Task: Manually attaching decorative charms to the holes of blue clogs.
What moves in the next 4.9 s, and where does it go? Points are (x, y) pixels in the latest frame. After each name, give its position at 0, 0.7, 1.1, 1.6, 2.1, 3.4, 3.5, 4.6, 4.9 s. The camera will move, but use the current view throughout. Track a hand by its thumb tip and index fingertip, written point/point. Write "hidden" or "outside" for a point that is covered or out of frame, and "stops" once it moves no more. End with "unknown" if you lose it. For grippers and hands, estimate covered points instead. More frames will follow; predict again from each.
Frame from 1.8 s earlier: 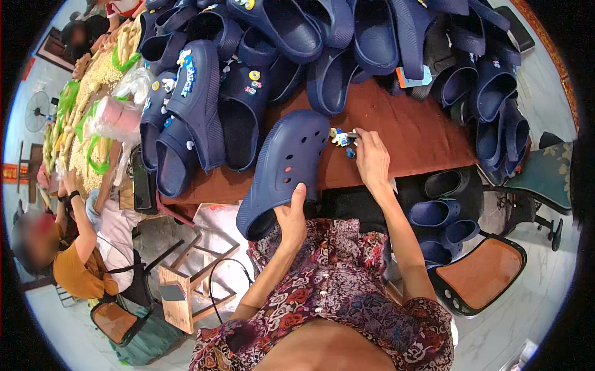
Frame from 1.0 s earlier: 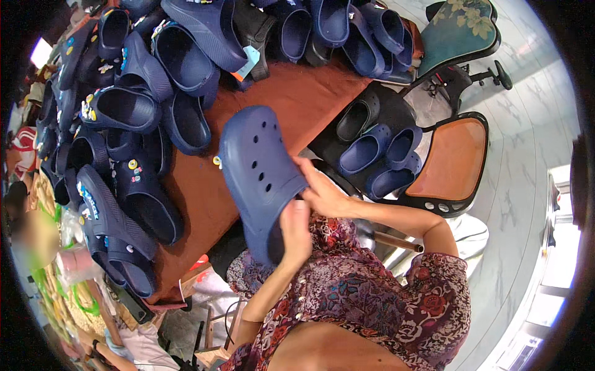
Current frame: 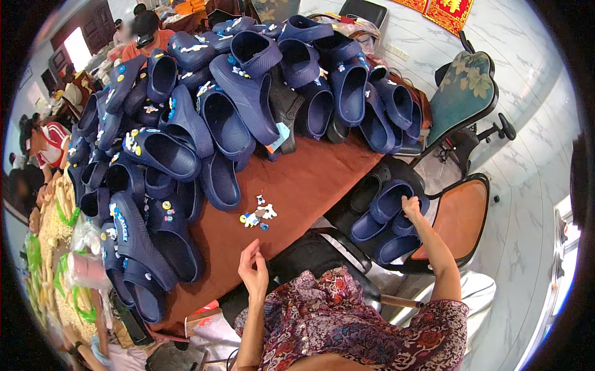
navy clog with charm holes: (395, 101) (395, 101) (393, 98) (390, 102) (277, 194) (223, 267) stops
blue ALICE lettering charm: hidden hidden hidden hidden (303, 163) (230, 243) stops
white long-eared puppy charm: hidden hidden hidden hidden (257, 143) (211, 230) stops
white puppy charm with blue hat: hidden hidden hidden hidden (276, 187) (207, 253) stops
left hand: (258, 253)/(257, 242) (252, 253)/(252, 240) (251, 257)/(250, 244) (255, 253)/(253, 241) (258, 270)/(244, 250) (224, 286)/(211, 275) (226, 288)/(210, 278) (248, 261)/(244, 256) (242, 254)/(238, 249)
right hand: (403, 197)/(411, 201) (402, 130)/(418, 116) (393, 126)/(402, 116) (388, 146)/(400, 140) (338, 263)/(333, 263) (243, 256)/(256, 251) (244, 255)/(255, 251) (262, 223)/(268, 222) (239, 247)/(254, 240)

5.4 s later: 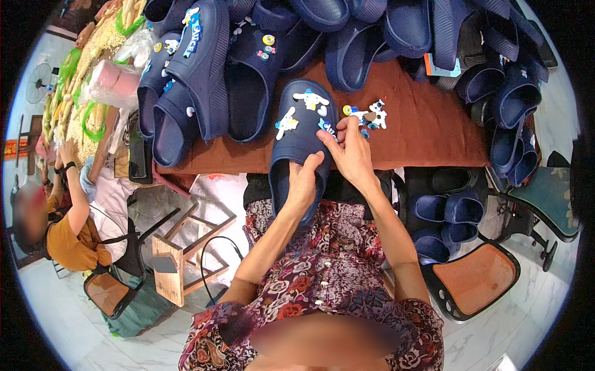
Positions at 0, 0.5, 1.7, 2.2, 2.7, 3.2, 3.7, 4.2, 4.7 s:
navy clog with charm holes: (302, 147) (301, 148) (301, 145) (303, 145) (309, 164) stops
blue ALICE lettering charm: (328, 129) (363, 118) (365, 122) stops
small pale blue charm: (323, 111) (323, 111) (329, 107) (375, 108) hidden hidden hidden hidden hidden
white long-eared puppy charm: (311, 99) (311, 99) (311, 99) (311, 99) (330, 123) (324, 121) (335, 105) (375, 106) (375, 112)
white puppy charm with blue hat: (286, 122) (286, 122) (286, 122) (286, 122) (286, 122) (286, 122) (286, 122) (286, 122) (306, 144)
left hand: (318, 153)/(312, 135) (321, 154)/(314, 134) (301, 142)/(308, 119) (302, 146)/(307, 126) (317, 176)/(324, 152) (315, 175)/(322, 159) (314, 173)/(321, 164) (315, 167)/(309, 152) (322, 164)/(313, 147)
right hand: (322, 133)/(342, 127) (359, 119)/(367, 118) (324, 107)/(334, 106) (375, 110)/(378, 105) (321, 129)/(343, 115) (322, 128)/(331, 109) (343, 117)/(342, 107) (380, 108)/(381, 95) (328, 151)/(321, 128)

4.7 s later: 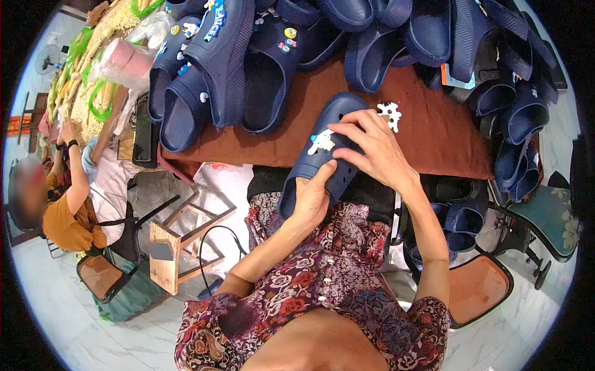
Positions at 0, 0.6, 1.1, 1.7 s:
navy clog with charm holes: (323, 158) (324, 156) (330, 155) (336, 152)
white puppy charm with blue hat: (321, 141) (317, 138) (387, 101) (392, 114)
left hand: (334, 162)/(325, 145) (333, 162)/(324, 143) (335, 162)/(326, 144) (314, 163)/(321, 145)
right hand: (341, 149)/(337, 126) (324, 145)/(325, 131) (392, 105)/(394, 97) (378, 156)/(389, 142)

